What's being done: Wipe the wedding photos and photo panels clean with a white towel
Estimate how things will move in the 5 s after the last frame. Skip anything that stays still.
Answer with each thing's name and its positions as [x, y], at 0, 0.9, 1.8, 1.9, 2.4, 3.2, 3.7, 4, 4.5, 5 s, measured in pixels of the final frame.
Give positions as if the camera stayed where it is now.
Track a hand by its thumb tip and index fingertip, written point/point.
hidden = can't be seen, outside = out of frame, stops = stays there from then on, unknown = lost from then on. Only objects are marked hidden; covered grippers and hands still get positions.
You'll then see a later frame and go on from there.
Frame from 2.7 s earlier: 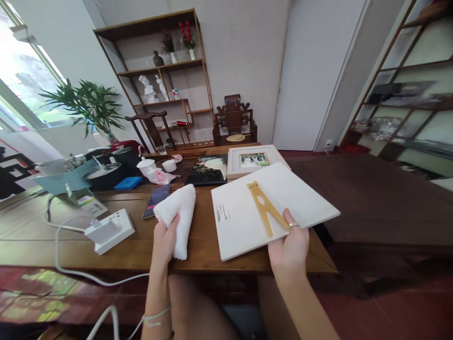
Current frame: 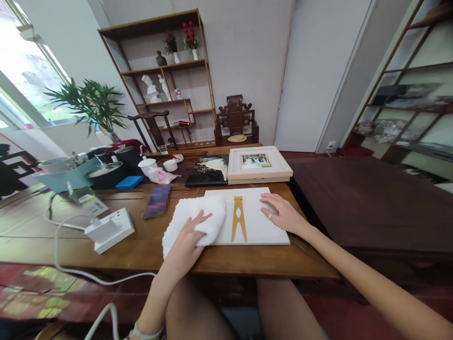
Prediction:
white towel: [195, 221] [178, 181] [204, 195] [203, 196] [208, 216] [202, 200] [201, 233] [203, 206] [220, 219] [223, 200]
left hand: [199, 242]/[206, 250] [189, 179]/[181, 184] [206, 208]/[211, 213] [208, 208]/[212, 214] [215, 233]/[221, 238] [213, 209]/[217, 212] [210, 251]/[216, 261] [216, 212]/[220, 216] [230, 237]/[237, 247] [236, 210]/[241, 213]

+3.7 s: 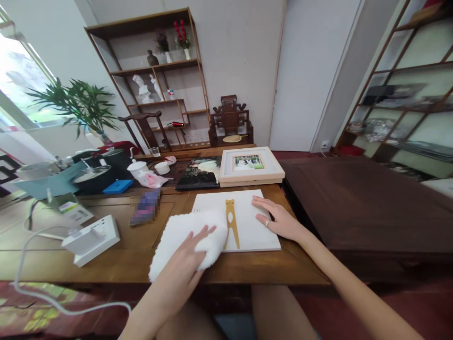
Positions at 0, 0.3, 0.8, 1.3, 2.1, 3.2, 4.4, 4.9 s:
white towel: [190, 242] [193, 212] [210, 225] [215, 204] [229, 242] [239, 194] [224, 202] [226, 252]
left hand: [199, 260]/[205, 271] [206, 217]/[211, 222] [220, 244]/[227, 255] [228, 215]/[233, 218] [247, 261]/[256, 263] [256, 199]/[253, 204] [234, 215]/[243, 212] [243, 275]/[249, 281]

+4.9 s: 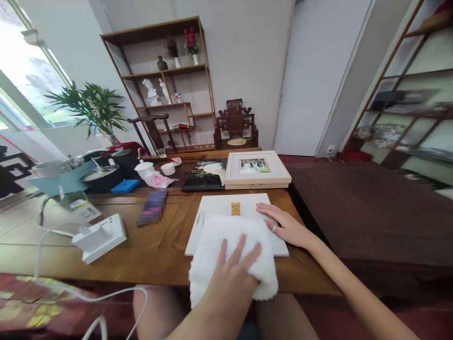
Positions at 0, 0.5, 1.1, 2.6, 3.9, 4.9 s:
white towel: [232, 255] [227, 201] [202, 220] [198, 233] [205, 202] [230, 209]
left hand: [249, 280]/[255, 287] [232, 212]/[239, 216] [199, 245]/[212, 250] [204, 251]/[213, 255] [221, 208]/[224, 209] [243, 223]/[247, 219]

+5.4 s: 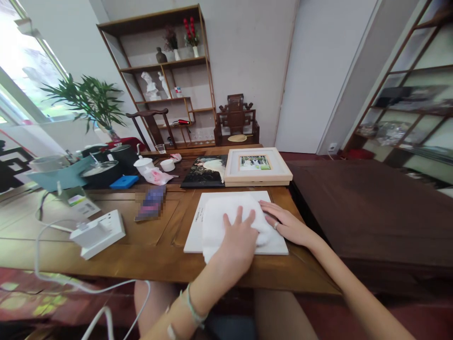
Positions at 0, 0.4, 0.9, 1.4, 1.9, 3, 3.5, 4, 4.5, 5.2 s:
white towel: [234, 223] [240, 236] [249, 251] [235, 217] [250, 234] [247, 196] [196, 200] [200, 222] [201, 213] [201, 239]
left hand: [252, 242]/[256, 238] [265, 255]/[266, 248] [281, 260]/[282, 246] [254, 229]/[258, 225] [270, 254]/[273, 259] [267, 201]/[261, 204] [209, 205]/[208, 208] [208, 241]/[214, 246] [207, 231]/[213, 236] [199, 267]/[203, 282]
right hand: [265, 218]/[254, 209] [269, 221]/[255, 208] [267, 215]/[254, 206] [266, 216]/[254, 206] [269, 207]/[259, 197] [265, 217]/[253, 210] stops

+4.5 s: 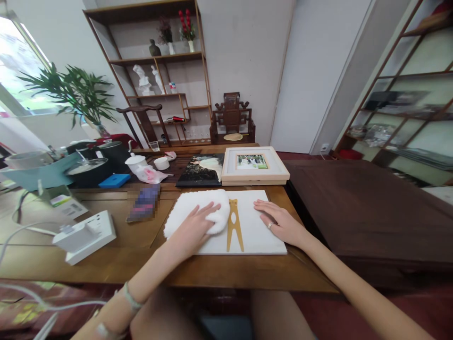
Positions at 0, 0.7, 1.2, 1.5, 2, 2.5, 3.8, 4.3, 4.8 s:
white towel: [198, 212] [199, 240] [198, 204] [202, 206] [204, 223] [216, 196] [233, 215] [252, 262] [235, 210]
left hand: [204, 231]/[211, 237] [196, 269]/[200, 285] [211, 213]/[212, 215] [216, 220]/[214, 223] [220, 239]/[221, 246] [238, 204]/[232, 210] [248, 235]/[254, 227] [286, 281]/[276, 274] [254, 222]/[257, 217]
right hand: [262, 217]/[252, 209] [263, 216]/[252, 209] [263, 216]/[252, 209] [262, 216]/[252, 209] [263, 219]/[253, 208] [263, 219]/[253, 208] [264, 219]/[252, 209] [267, 219]/[253, 209] [269, 208]/[258, 198]

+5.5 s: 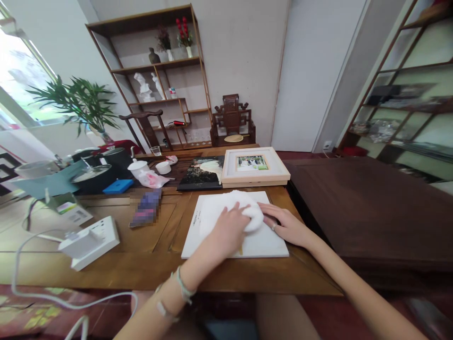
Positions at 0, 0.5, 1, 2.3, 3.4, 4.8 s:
white towel: [231, 213] [241, 197] [200, 203] [208, 242] [204, 231] [205, 206]
left hand: [241, 228]/[250, 228] [248, 208]/[254, 210] [208, 216]/[216, 216] [224, 273]/[225, 269] [211, 251]/[209, 258] [223, 219]/[223, 213]

